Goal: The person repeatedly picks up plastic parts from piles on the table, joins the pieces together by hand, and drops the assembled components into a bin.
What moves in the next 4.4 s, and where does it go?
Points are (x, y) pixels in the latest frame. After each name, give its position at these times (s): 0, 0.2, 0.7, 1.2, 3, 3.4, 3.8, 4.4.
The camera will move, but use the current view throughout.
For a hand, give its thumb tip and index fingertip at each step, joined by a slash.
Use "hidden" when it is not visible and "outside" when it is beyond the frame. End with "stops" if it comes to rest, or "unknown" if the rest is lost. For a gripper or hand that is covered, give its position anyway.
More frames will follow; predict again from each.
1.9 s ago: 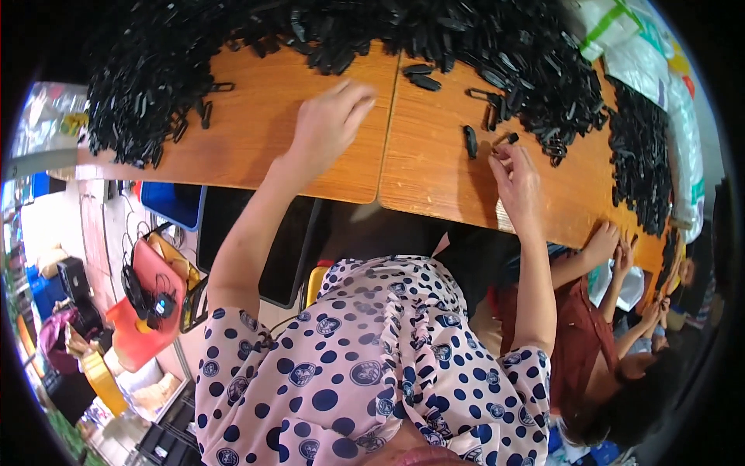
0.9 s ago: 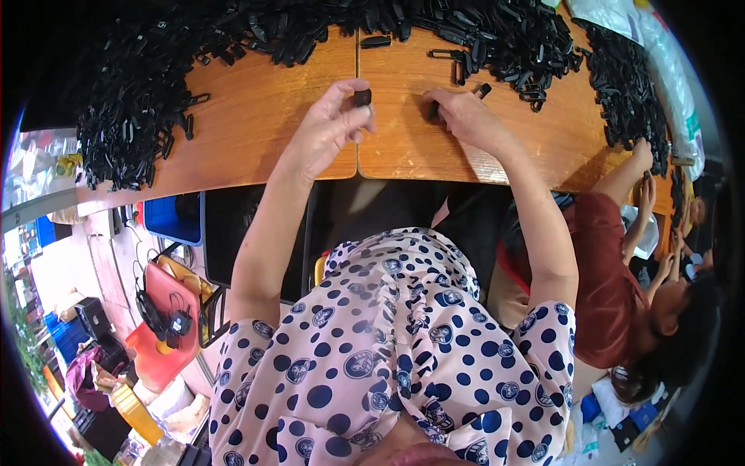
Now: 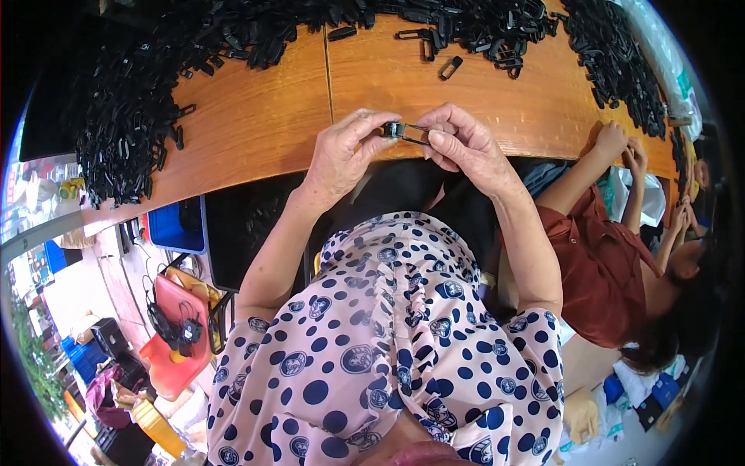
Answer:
black plastic clip body: (392, 129) (394, 137) (389, 163) (399, 155) hidden hidden hidden hidden
black plastic loop: (417, 134) (417, 141) (405, 164) (415, 165) hidden hidden hidden hidden
black plastic clip body: (341, 34) (341, 34) (341, 34) (341, 34) (353, 46) (399, 95) (413, 122) (412, 137)
black plastic loop: (451, 68) (451, 68) (451, 68) (451, 68) (445, 82) (430, 102) (434, 129) (429, 142)
left hand: (392, 141)/(395, 120) (390, 148)/(396, 126) (390, 176)/(390, 156) (398, 168)/(399, 157) (346, 45)/(346, 33) (401, 107)/(405, 94) (411, 136)/(417, 113) (412, 152)/(414, 129)
right hand: (431, 134)/(418, 127) (426, 142)/(417, 136) (407, 164)/(408, 164) (414, 152)/(408, 163) (454, 68)/(440, 65) (438, 99)/(430, 95) (442, 123)/(432, 123) (433, 140)/(431, 142)

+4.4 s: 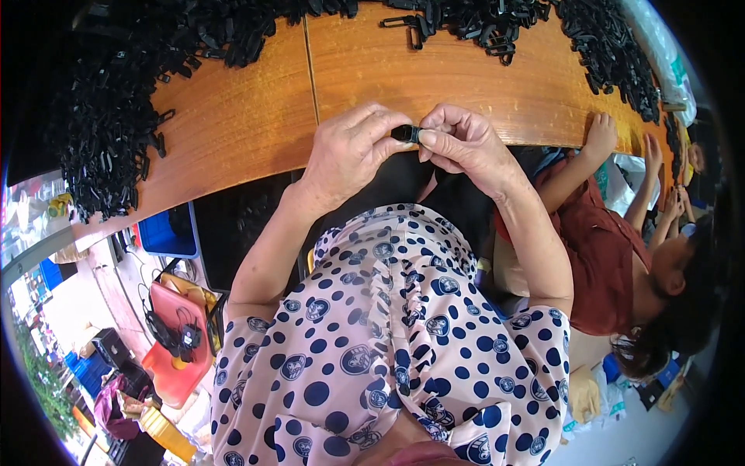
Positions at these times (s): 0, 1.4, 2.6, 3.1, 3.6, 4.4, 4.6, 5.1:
black plastic clip body: hidden hidden (319, 56) (384, 98) (384, 116) (381, 155) (387, 128) (322, 108)
black plastic loop: (414, 35) (414, 35) (402, 73) (418, 99) (414, 116) (399, 163) (398, 141) (329, 113)
left hand: (403, 148)/(404, 124) (218, 204)/(205, 193) (311, 51)/(319, 36) (385, 116)/(385, 93) (382, 133)/(382, 107) (380, 167)/(382, 150) (380, 142)/(388, 131) (317, 92)/(327, 87)
right hand: (425, 135)/(422, 137) (382, 107)/(375, 95) (412, 74)/(413, 70) (417, 106)/(421, 89) (418, 117)/(416, 102) (399, 148)/(399, 154) (408, 123)/(369, 148) (357, 104)/(350, 111)

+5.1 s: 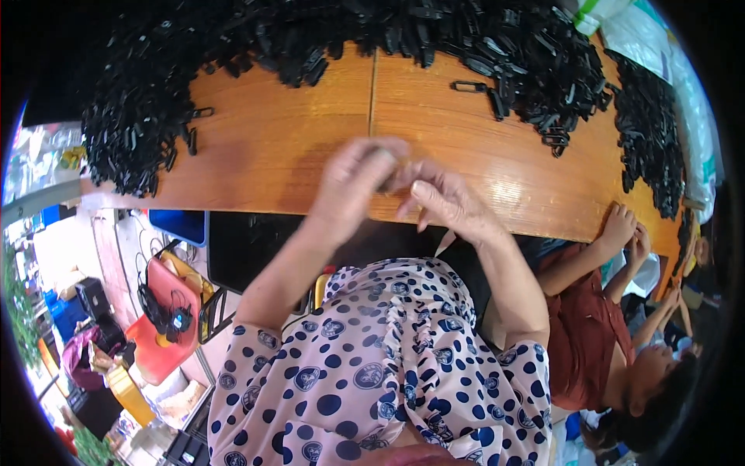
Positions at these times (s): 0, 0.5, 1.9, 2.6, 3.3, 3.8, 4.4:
black plastic clip body: hidden (323, 56) (442, 159) (435, 202) (422, 244) (406, 249) hidden
black plastic loop: (469, 86) (465, 86) (463, 172) (456, 218) (427, 247) (419, 249) hidden
left hand: (381, 150)/(391, 145) (325, 63)/(313, 50) (436, 170)/(442, 151) (433, 210)/(438, 194) (424, 269)/(435, 233) (420, 256)/(424, 237) (306, 136)/(306, 124)
right hand: (419, 177)/(407, 176) (474, 96)/(464, 71) (468, 170)/(463, 161) (457, 203)/(453, 205) (416, 257)/(399, 231) (402, 250)/(401, 232) (498, 113)/(507, 108)

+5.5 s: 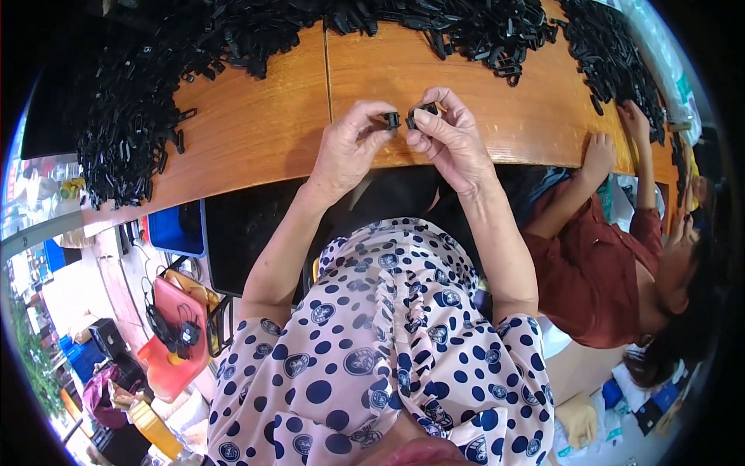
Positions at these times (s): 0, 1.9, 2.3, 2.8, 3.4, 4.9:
black plastic clip body: hidden (338, 23) (338, 52) (357, 101) (393, 113) (341, 183)
black plastic loop: hidden hidden (436, 55) (464, 64) (435, 111) (351, 195)
black plastic loop: hidden hidden (422, 57) (442, 70) stops
left hand: (390, 134)/(389, 113) (339, 28)/(338, 21) (337, 56)/(334, 48) (369, 86)/(369, 71) (399, 123)/(400, 107) (349, 187)/(362, 176)
right hand: (423, 112)/(423, 100) (435, 56)/(449, 40) (442, 71)/(447, 61) (456, 72)/(465, 66) (446, 110)/(437, 109) (358, 183)/(342, 200)

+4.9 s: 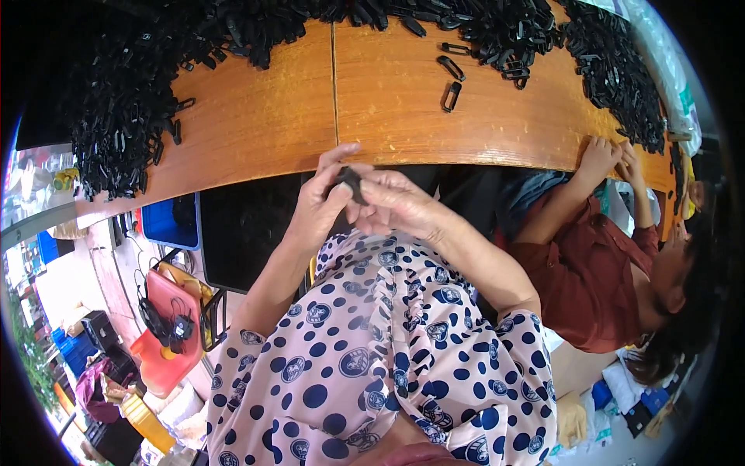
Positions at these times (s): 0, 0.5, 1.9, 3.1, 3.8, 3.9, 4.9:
black plastic loop: (452, 97) (452, 97) (392, 126) (424, 141) (434, 142) (435, 140) (433, 160)
black plastic clip body: hidden hidden (383, 134) (413, 141) (423, 140) (424, 140) (424, 160)
left hand: (355, 183)/(367, 172) (243, 217)/(232, 209) (388, 147)/(387, 130) (408, 149)/(408, 136) (416, 154)/(420, 138) (417, 152)/(422, 135) (447, 172)/(445, 142)
right hand: (365, 180)/(346, 196) (443, 131)/(435, 104) (397, 124)/(392, 124) (424, 139)/(430, 139) (435, 139)/(438, 146) (439, 137)/(440, 145) (420, 166)/(412, 150)

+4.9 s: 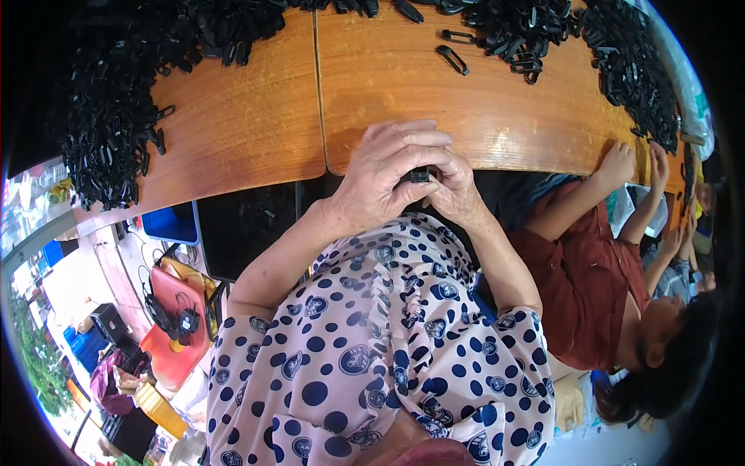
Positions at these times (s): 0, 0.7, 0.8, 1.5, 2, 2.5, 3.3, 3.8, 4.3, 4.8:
black plastic loop: (453, 59) (447, 59) (441, 62) (432, 105) (438, 131) (428, 158) (409, 193) (339, 202) hidden hidden
black plastic clip body: (409, 10) (416, 14) (415, 13) (396, 102) (415, 133) (406, 162) (396, 184) (323, 193) hidden hidden
left hand: (441, 195)/(441, 156) (396, 15)/(414, 2) (397, 13)/(412, 2) (402, 109)/(408, 85) (409, 140)/(412, 115) (394, 161)/(403, 142) (392, 193)/(394, 178) (329, 203)/(345, 175) (215, 139)/(210, 135) (247, 59)/(241, 49)
right hand: (413, 178)/(405, 161) (458, 67)/(462, 52) (459, 68)/(458, 55) (435, 104)/(440, 95) (447, 124)/(448, 116) (427, 157)/(431, 149) (410, 175)/(395, 178) (338, 193)/(326, 201) (429, 92)/(426, 85) (464, 44)/(462, 30)

